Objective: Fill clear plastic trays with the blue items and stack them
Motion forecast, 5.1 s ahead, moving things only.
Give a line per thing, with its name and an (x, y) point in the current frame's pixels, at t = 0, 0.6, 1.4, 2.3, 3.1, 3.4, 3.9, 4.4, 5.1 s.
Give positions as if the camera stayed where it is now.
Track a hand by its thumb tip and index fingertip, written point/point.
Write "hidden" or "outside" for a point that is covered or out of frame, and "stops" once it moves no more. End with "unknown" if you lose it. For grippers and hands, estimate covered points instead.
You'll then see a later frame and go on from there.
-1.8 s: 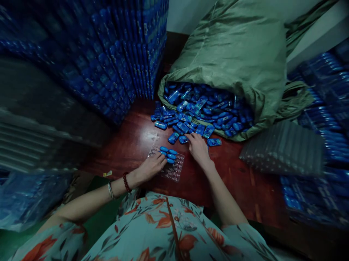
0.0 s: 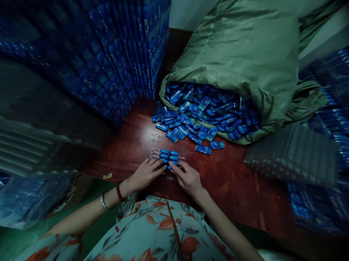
small blue item: (172, 136) (166, 135) (159, 171) (158, 167) stops
small blue item: (181, 133) (183, 135) (172, 174) (167, 170) stops
small blue item: (162, 127) (162, 127) (162, 127) (161, 126) (139, 170) (142, 169) (144, 169) (145, 170) (153, 173)
small blue item: (203, 149) (203, 149) (203, 149) (209, 152) (197, 171) (198, 173) (197, 174) (185, 177) (167, 176)
left hand: (160, 171)/(166, 166) (167, 137)/(166, 132) (153, 175)/(162, 171) (158, 132)/(160, 129) (138, 172)/(140, 166) (141, 166)/(138, 159) (143, 171)/(141, 159) (142, 174)/(141, 164) (145, 174)/(153, 169)
right hand: (175, 169)/(169, 162) (182, 139)/(181, 132) (179, 179)/(171, 174) (212, 153)/(216, 149) (193, 171)/(199, 166) (195, 170)/(198, 165) (199, 173)/(198, 171) (190, 174)/(189, 179) (176, 179)/(171, 174)

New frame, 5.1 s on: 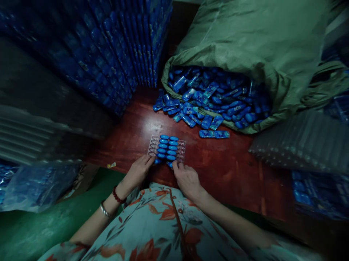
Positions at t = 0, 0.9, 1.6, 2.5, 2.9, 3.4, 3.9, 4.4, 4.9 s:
clear plastic tray with blue items: (166, 151) (175, 139) stops
small blue item: (156, 162) (170, 147) stops
small blue item: (171, 165) (178, 150) stops
small blue item: hidden hidden (182, 113) (144, 125) (160, 121) (165, 123) stops
small blue item: (207, 133) (207, 133) (201, 143) (208, 142) (192, 132) stops
small blue item: hidden hidden hidden hidden hidden (172, 108) (172, 108) (171, 108) (158, 108)
small blue item: hidden hidden hidden hidden hidden hidden (190, 120) (184, 122) (201, 128)
left hand: (149, 163)/(156, 158) (165, 147)/(162, 146) (179, 119)/(183, 111) (146, 128)/(147, 121) (159, 124)/(160, 121) (163, 125)/(166, 124) (162, 127)/(165, 130) (170, 113)/(173, 107) (158, 108)/(159, 107)
right hand: (180, 168)/(175, 163) (180, 152)/(184, 151) (198, 147)/(199, 137) (213, 143)/(207, 139) (202, 137)/(190, 126) (195, 132)/(186, 131) (192, 133)/(186, 132) (189, 126)/(189, 120) (205, 127)/(202, 129)

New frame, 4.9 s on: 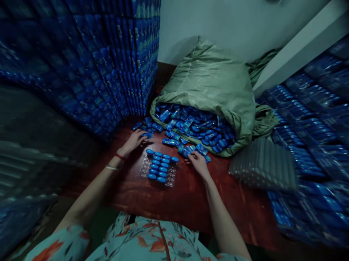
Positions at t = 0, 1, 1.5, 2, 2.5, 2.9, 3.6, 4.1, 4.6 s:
small blue item: (146, 136) (147, 157) stops
small blue item: (184, 154) (174, 162) (172, 160) stops
small blue item: hidden (167, 142) (167, 142) (167, 142) (167, 139) (131, 153) (145, 163) (146, 159) (146, 159)
small blue item: hidden hidden (179, 145) (179, 145) (178, 143) (181, 167) (172, 165) stops
small blue item: hidden hidden hidden hidden hidden (170, 141) (170, 141) (170, 141) (162, 136)
small blue item: hidden (189, 152) (189, 152) (189, 152) (189, 152) (189, 152) (189, 152) (189, 153) (190, 173)
left hand: (146, 136)/(148, 134) (145, 159)/(150, 157) (144, 158)/(145, 160) (147, 160)/(150, 159) (166, 140)/(167, 137) (128, 154)/(129, 149) (144, 166)/(149, 166) (153, 145)/(155, 143) (159, 138)/(163, 137)
right hand: (187, 153)/(186, 154) (178, 165)/(173, 163) (176, 164)/(171, 163) (175, 164)/(170, 158) (178, 146)/(177, 137) (185, 169)/(185, 163) (175, 169)/(168, 165) (192, 156)/(194, 155) (192, 177)/(193, 175)

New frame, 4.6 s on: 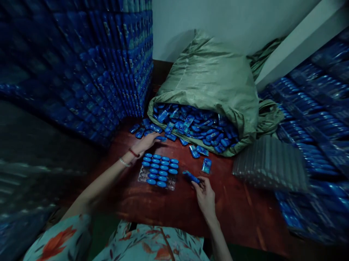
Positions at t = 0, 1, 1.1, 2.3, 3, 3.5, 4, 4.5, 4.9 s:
small blue item: (160, 138) (144, 170) stops
small blue item: (191, 177) (173, 173) stops
small blue item: hidden (138, 134) (138, 134) (130, 142) (140, 177) (144, 173) stops
small blue item: (207, 166) (207, 166) (207, 166) (177, 179) (173, 177) stops
small blue item: hidden hidden hidden (148, 135) (148, 135) (148, 135) (147, 135) (129, 155) (135, 181)
small blue item: hidden (193, 152) (193, 152) (193, 152) (193, 152) (193, 152) (190, 151) (185, 194) (172, 183)
left hand: (158, 141)/(161, 140) (142, 174)/(149, 172) (144, 175)/(150, 174) (132, 143)/(133, 139) (132, 182)/(141, 172) (142, 178)/(146, 180) (146, 138)/(144, 138) (129, 157)/(130, 155) (127, 186)/(132, 179)
right hand: (194, 181)/(195, 178) (179, 178)/(170, 168) (175, 178)/(169, 167) (180, 183)/(180, 177) (175, 181)/(168, 178) (177, 181)/(170, 173) (191, 150)/(194, 154) (187, 197)/(190, 194) (182, 187)/(173, 181)

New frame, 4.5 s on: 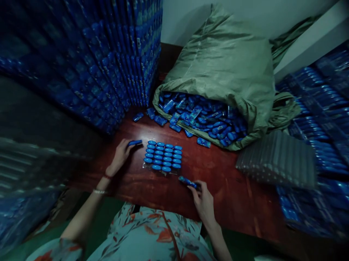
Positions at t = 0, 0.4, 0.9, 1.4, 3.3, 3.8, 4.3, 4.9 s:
clear plastic tray with blue items: (162, 157) (162, 157) (162, 156) (162, 156) outside outside hidden hidden
small blue item: (135, 143) (140, 168) (145, 162) (145, 161) hidden hidden hidden hidden
small blue item: (189, 183) (176, 172) (174, 170) (173, 170) hidden hidden hidden hidden
left hand: (135, 144)/(135, 142) (133, 171)/(137, 166) (144, 168)/(151, 166) (143, 165)/(151, 161) outside (132, 109)/(134, 98) (152, 173)/(154, 167) (182, 189)/(185, 185)
right hand: (190, 185)/(193, 183) (186, 177)/(177, 170) (180, 175)/(171, 175) (173, 172)/(168, 173) outside (177, 77)/(170, 80) (268, 173)/(299, 166) (275, 184)/(281, 174)

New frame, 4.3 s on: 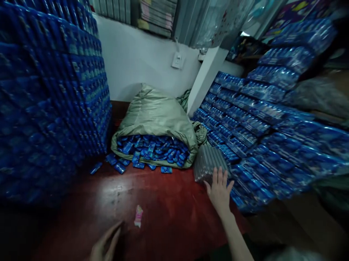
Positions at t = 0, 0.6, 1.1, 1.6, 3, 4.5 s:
bundle of nested clear trays: (210, 176) (213, 178) (153, 226) (117, 239) (92, 231) outside
empty clear plastic tray: hidden hidden hidden hidden (106, 215) (121, 194)
left hand: (121, 231)/(124, 222) (157, 231)/(160, 225) (148, 248)/(153, 214) (117, 240)/(123, 230) (100, 230)/(81, 216) outside
right hand: (207, 177)/(215, 166) (213, 184)/(213, 175) (165, 201)/(162, 199) (125, 207)/(125, 205) (110, 200)/(111, 201) (97, 212)/(94, 214)

